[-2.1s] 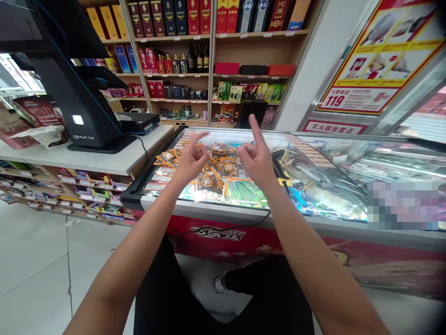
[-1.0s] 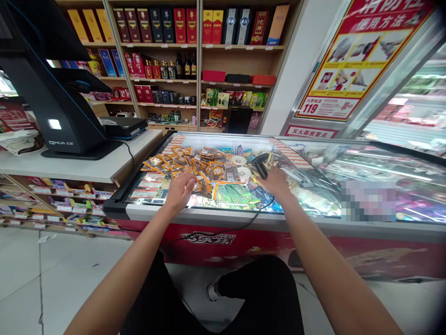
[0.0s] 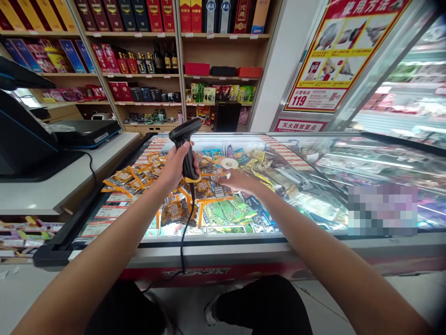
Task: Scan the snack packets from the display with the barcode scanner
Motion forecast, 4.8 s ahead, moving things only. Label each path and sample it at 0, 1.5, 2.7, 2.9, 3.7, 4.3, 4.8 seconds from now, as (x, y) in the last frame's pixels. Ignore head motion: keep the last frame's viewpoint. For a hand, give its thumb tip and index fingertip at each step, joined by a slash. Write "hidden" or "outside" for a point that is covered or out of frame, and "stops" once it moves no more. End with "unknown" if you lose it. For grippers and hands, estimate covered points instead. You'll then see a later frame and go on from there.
black corded barcode scanner: (187, 149) (194, 170) (208, 182) (204, 179) (193, 168) (207, 180) (192, 167)
orange-edged snack packet: (222, 189) (263, 171) hidden hidden hidden hidden hidden
orange-edged snack packet: hidden (224, 198) (243, 169) (245, 165) hidden hidden hidden
orange-edged snack packet: hidden hidden hidden hidden (209, 188) (237, 167) (258, 170)
left hand: (192, 141)/(192, 149) (201, 163)/(199, 175) (216, 178)/(213, 191) (211, 173)/(210, 184) (201, 159)/(200, 171) (216, 174)/(212, 189) (198, 157)/(197, 171)
right hand: (215, 179)/(221, 174) (244, 165)/(251, 156) unknown

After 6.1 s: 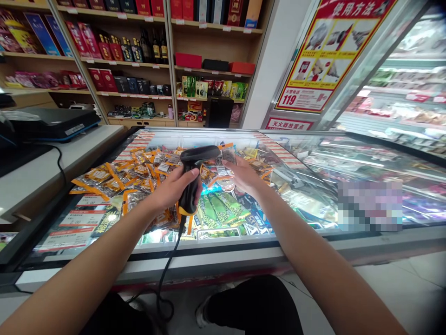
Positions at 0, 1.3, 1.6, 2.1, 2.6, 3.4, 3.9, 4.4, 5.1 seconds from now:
black corded barcode scanner: (192, 176) (188, 168) (187, 169) (197, 179) (192, 176) (176, 161) (185, 170) (185, 169) (179, 164)
orange-edged snack packet: hidden (205, 174) (211, 171) (230, 159) (231, 158) hidden hidden hidden hidden
orange-edged snack packet: hidden hidden hidden hidden hidden (207, 169) (213, 163) (220, 156) (260, 163)
left hand: (201, 167)/(197, 184) (195, 159)/(195, 180) (196, 158)/(195, 179) (206, 171)/(202, 185) (200, 166)/(199, 182) (185, 147)/(182, 164) (193, 160)/(194, 183) (192, 159)/(194, 185) (187, 151)/(188, 170)

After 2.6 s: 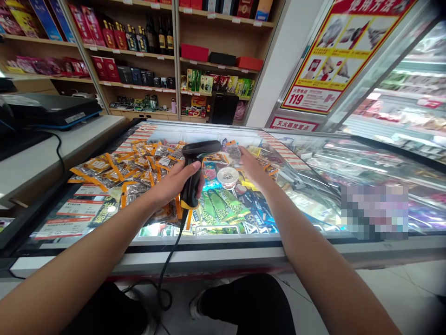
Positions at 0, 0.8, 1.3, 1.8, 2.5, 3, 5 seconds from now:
black corded barcode scanner: (194, 170) (178, 154) (187, 164) (187, 163) (181, 157) (185, 160) (197, 181)
orange-edged snack packet: hidden (208, 165) (215, 159) (223, 152) (263, 162) hidden hidden
orange-edged snack packet: hidden hidden hidden hidden (215, 162) hidden (222, 147)
left hand: (203, 160)/(200, 177) (188, 140)/(184, 157) (196, 154)/(195, 178) (194, 152)/(196, 180) (189, 144)/(189, 165) (194, 149)/(191, 171) (211, 173)/(201, 193)
right hand: (235, 157)/(231, 150) (208, 171)/(213, 164) unknown

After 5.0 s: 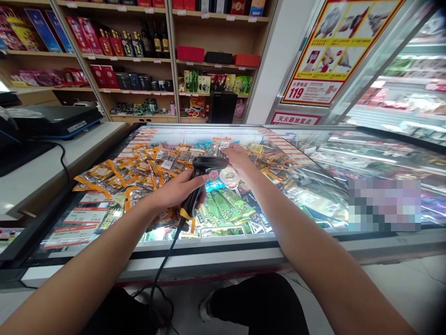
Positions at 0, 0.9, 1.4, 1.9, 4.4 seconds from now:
black corded barcode scanner: (199, 183) (171, 155) (175, 157) (184, 163) (200, 179)
orange-edged snack packet: hidden (194, 158) (202, 161) (218, 153) hidden
left hand: (213, 175)/(204, 195) (177, 140)/(177, 151) (183, 144)/(179, 154) (195, 156)/(191, 166) (212, 176)/(202, 185)
right hand: (221, 149)/(226, 151) (214, 161)/(215, 147) (213, 163)/(212, 162) (226, 138)/(229, 146) unknown

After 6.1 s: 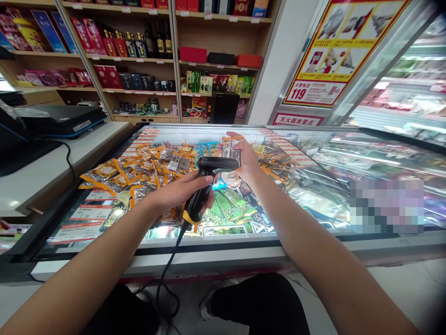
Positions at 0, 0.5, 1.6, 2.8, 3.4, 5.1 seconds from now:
black corded barcode scanner: (203, 186) (201, 182) (164, 147) (199, 174) (179, 157) (177, 155)
orange-edged snack packet: hidden hidden (159, 209) (225, 144) hidden hidden
left hand: (218, 176)/(210, 195) (213, 170)/(208, 190) (169, 128)/(173, 146) (209, 166)/(205, 187) (189, 143)/(187, 159) (184, 144)/(182, 152)
right hand: (232, 146)/(225, 134) (235, 146)/(229, 133) (164, 229)/(161, 204) (232, 129)/(220, 136) (216, 155)/(222, 147) (244, 151)/(255, 133)

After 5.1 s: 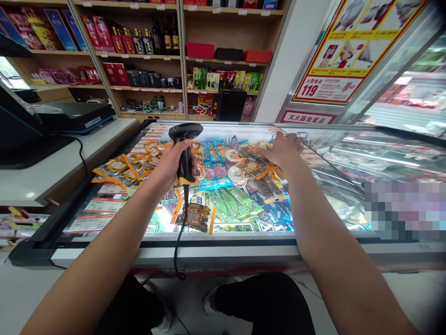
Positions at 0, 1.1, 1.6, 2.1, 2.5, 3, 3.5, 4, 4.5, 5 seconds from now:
black corded barcode scanner: (185, 152) (205, 169) (202, 165) (190, 154) (173, 143) (179, 147) (182, 149) (193, 158) (200, 165) (188, 153)
orange-edged snack packet: (194, 215) (234, 146) (230, 150) hidden hidden hidden hidden hidden hidden hidden
orange-edged snack packet: hidden hidden hidden hidden hidden (202, 173) (206, 178) (232, 149) (232, 150) (255, 151)
left hand: (193, 140)/(190, 149) (217, 159)/(209, 174) (215, 155)/(209, 168) (201, 142)/(197, 153) (180, 127)/(178, 140) (188, 131)/(186, 143) (192, 137)/(190, 147) (206, 147)/(199, 160) (212, 155)/(206, 172) (200, 142)/(194, 155)
right hand: (252, 149)/(263, 130) (240, 140)/(229, 142) (236, 145)/(227, 145) unknown

